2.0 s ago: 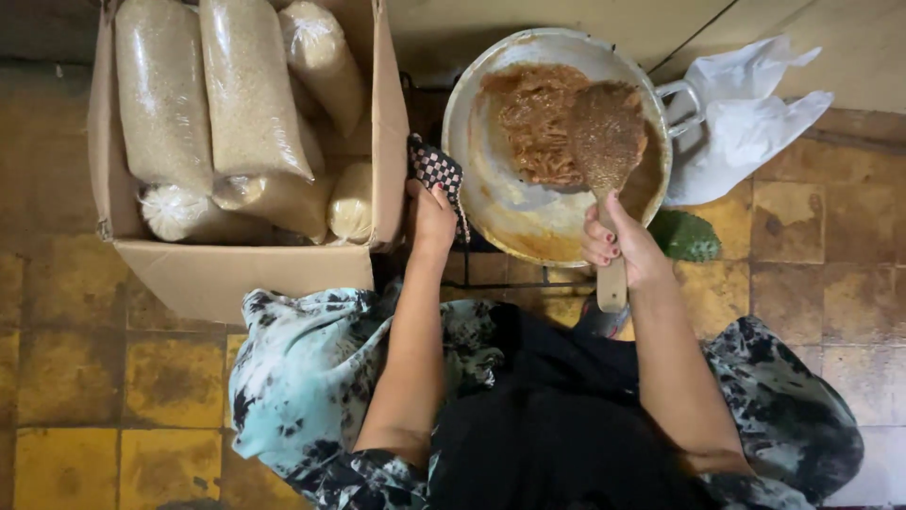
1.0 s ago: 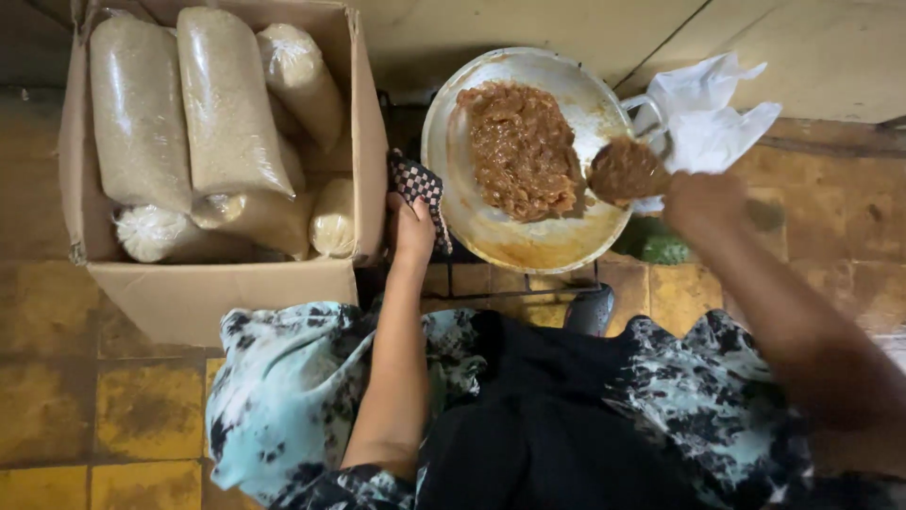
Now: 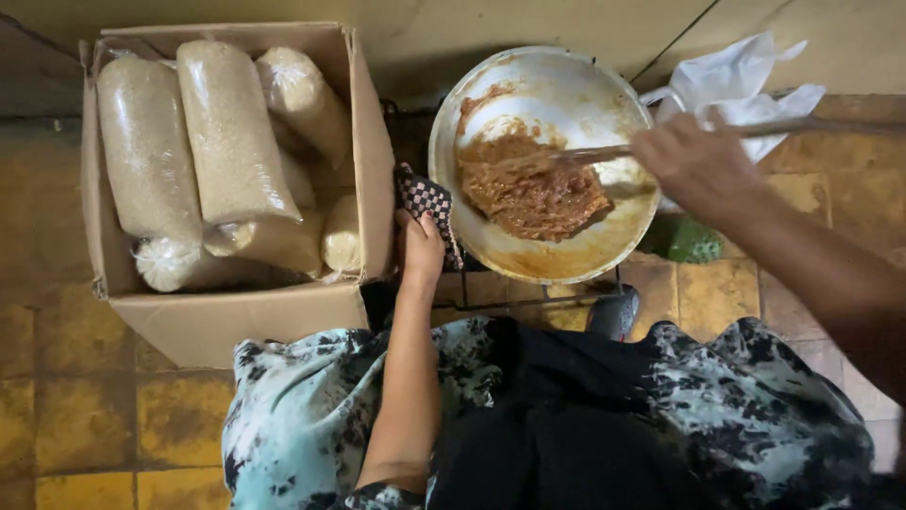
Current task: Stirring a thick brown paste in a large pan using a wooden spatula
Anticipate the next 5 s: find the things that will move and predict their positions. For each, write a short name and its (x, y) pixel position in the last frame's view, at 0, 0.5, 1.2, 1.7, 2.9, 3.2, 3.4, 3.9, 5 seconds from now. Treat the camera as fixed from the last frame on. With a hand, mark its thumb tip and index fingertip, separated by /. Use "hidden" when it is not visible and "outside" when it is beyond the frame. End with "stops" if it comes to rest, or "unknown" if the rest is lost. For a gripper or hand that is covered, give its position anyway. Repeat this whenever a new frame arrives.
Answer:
wooden spatula: (612, 153) (652, 179) (514, 170) (613, 206) (665, 176) (579, 216) (525, 196) (596, 191) (629, 226)
left hand: (424, 211)/(411, 213) (425, 209)/(416, 213) (425, 201)/(415, 202) (428, 201)/(422, 205) (430, 201)/(424, 206) (431, 197)/(424, 199) stops
right hand: (661, 161)/(650, 150) (687, 188)/(690, 174) (519, 178)/(518, 203) (624, 200)/(607, 240) (688, 194)/(704, 178) (572, 233)/(599, 228) (524, 217)/(536, 226) (608, 191)/(586, 210) (640, 226)/(656, 216)

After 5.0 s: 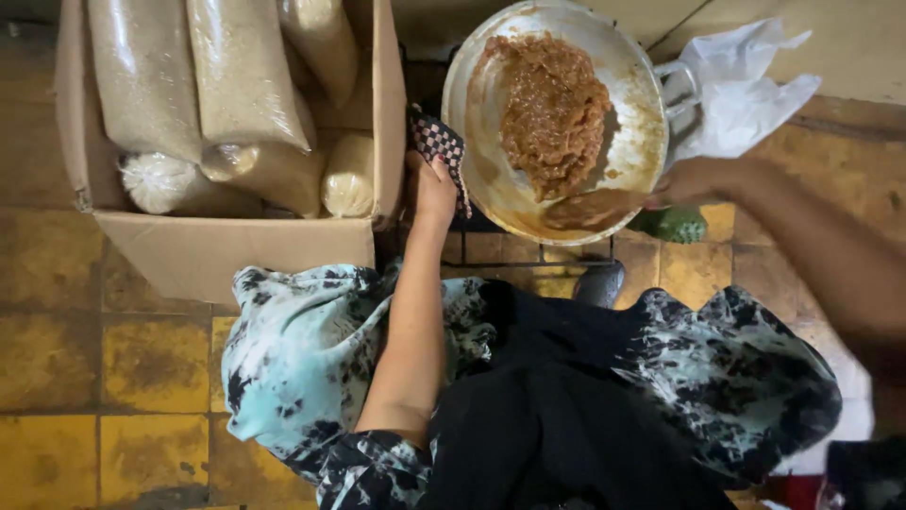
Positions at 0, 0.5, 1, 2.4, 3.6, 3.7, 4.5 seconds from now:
wooden spatula: (631, 203) (619, 206) (596, 212) (569, 202) (663, 154) (681, 160) (575, 107)
right hand: (643, 202)/(657, 195) (639, 204)/(651, 210) (604, 201)/(617, 213) (580, 215)/(572, 228) (678, 180)/(685, 191) (690, 184)/(698, 177) (624, 126)/(588, 90)

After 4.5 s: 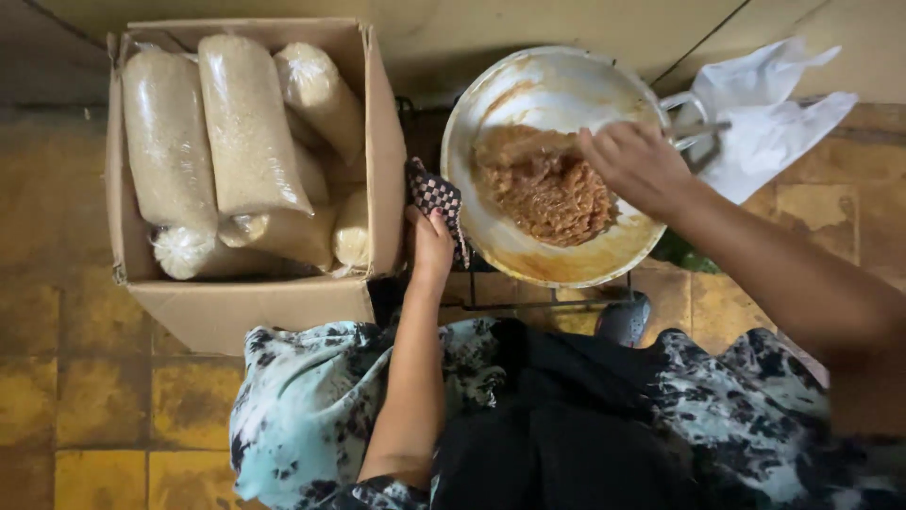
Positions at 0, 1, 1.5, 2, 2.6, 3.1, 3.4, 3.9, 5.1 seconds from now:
wooden spatula: (573, 144) (568, 232) (587, 169) (653, 157) (725, 172) (603, 217) (525, 196) (599, 190) (696, 171)
right hand: (626, 159)/(585, 127) (571, 249)/(582, 240) (595, 170)/(573, 195) (647, 192)/(615, 214) (752, 205)/(776, 186) (605, 239)/(619, 226) (522, 218)/(529, 221) (607, 189)/(585, 196) (754, 188)/(740, 181)

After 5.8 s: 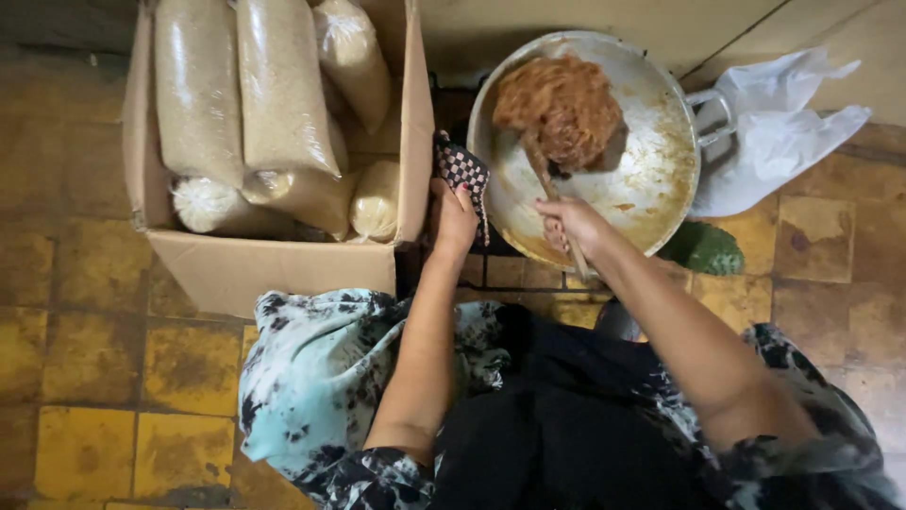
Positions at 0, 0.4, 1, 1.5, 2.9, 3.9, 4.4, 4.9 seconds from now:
wooden spatula: (548, 184) (602, 178) (630, 171) (665, 199) (549, 161) (631, 199) (730, 143) (650, 203)
right hand: (539, 202)/(547, 211) (609, 181)/(588, 194) (633, 220)/(657, 207) (687, 202)/(690, 218) (556, 161)/(543, 182) (622, 226)/(643, 224) (773, 161)/(805, 153) (670, 213)/(683, 216)

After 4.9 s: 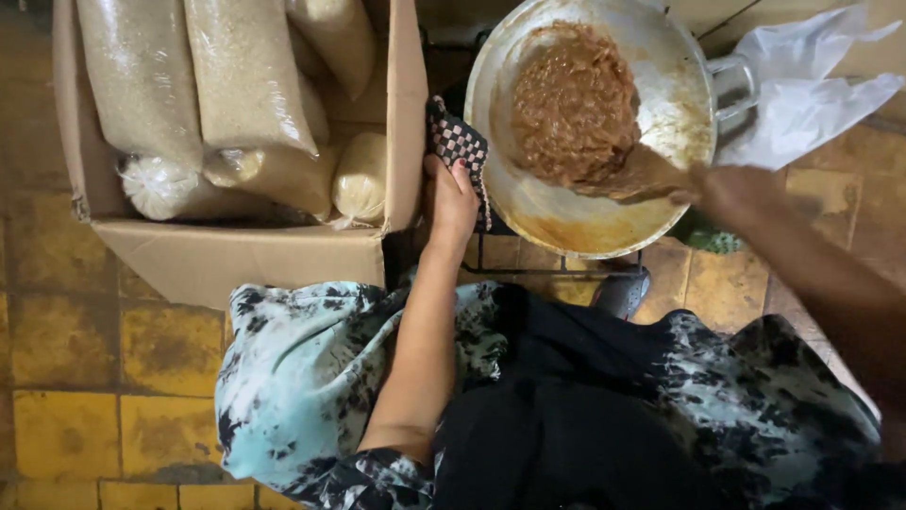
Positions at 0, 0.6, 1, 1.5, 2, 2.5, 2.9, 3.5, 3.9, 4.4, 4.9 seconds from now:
wooden spatula: (662, 178) (577, 116) (693, 156) (665, 190) (713, 151) (559, 157) (628, 138) (657, 158) (734, 184) (557, 182) (586, 119)
right hand: (683, 190)/(696, 193) (593, 117)/(567, 144) (696, 181)/(654, 202) (673, 214)/(694, 222) (765, 159)/(761, 162) (561, 179)/(571, 190) (638, 141)/(605, 169) (666, 177)/(658, 195) (758, 206)/(799, 204) (562, 206)/(576, 201) (579, 123)/(567, 179)

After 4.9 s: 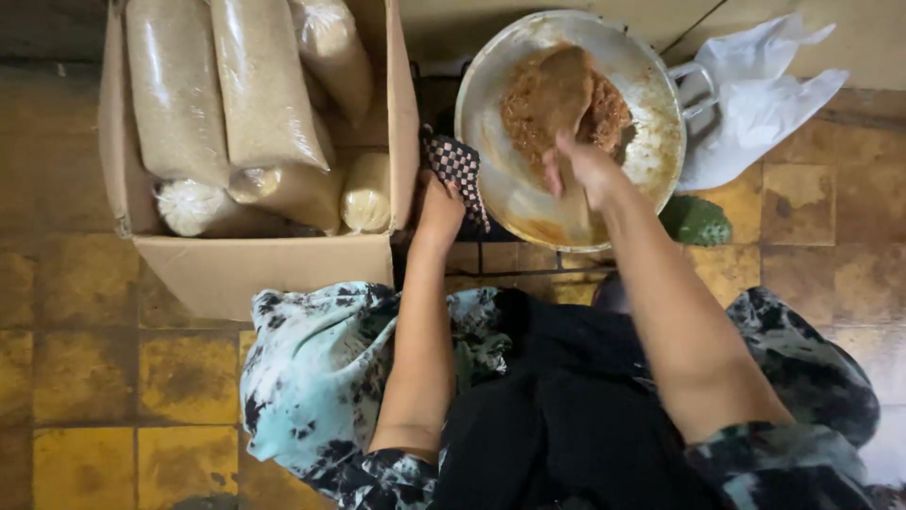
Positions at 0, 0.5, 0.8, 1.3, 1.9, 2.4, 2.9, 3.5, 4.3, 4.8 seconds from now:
wooden spatula: (566, 125) (531, 148) (568, 172) (564, 214) (569, 201) (620, 236) (610, 244) (574, 212) (615, 206) (631, 204)
right hand: (561, 129)/(555, 180) (530, 176)/(539, 189) (592, 215)/(598, 193) (599, 249)/(586, 221) (597, 239)/(601, 243) (630, 254)/(651, 252) (630, 267)/(628, 269) (607, 241)/(601, 251) (636, 227)/(646, 232) (647, 238)/(647, 229)

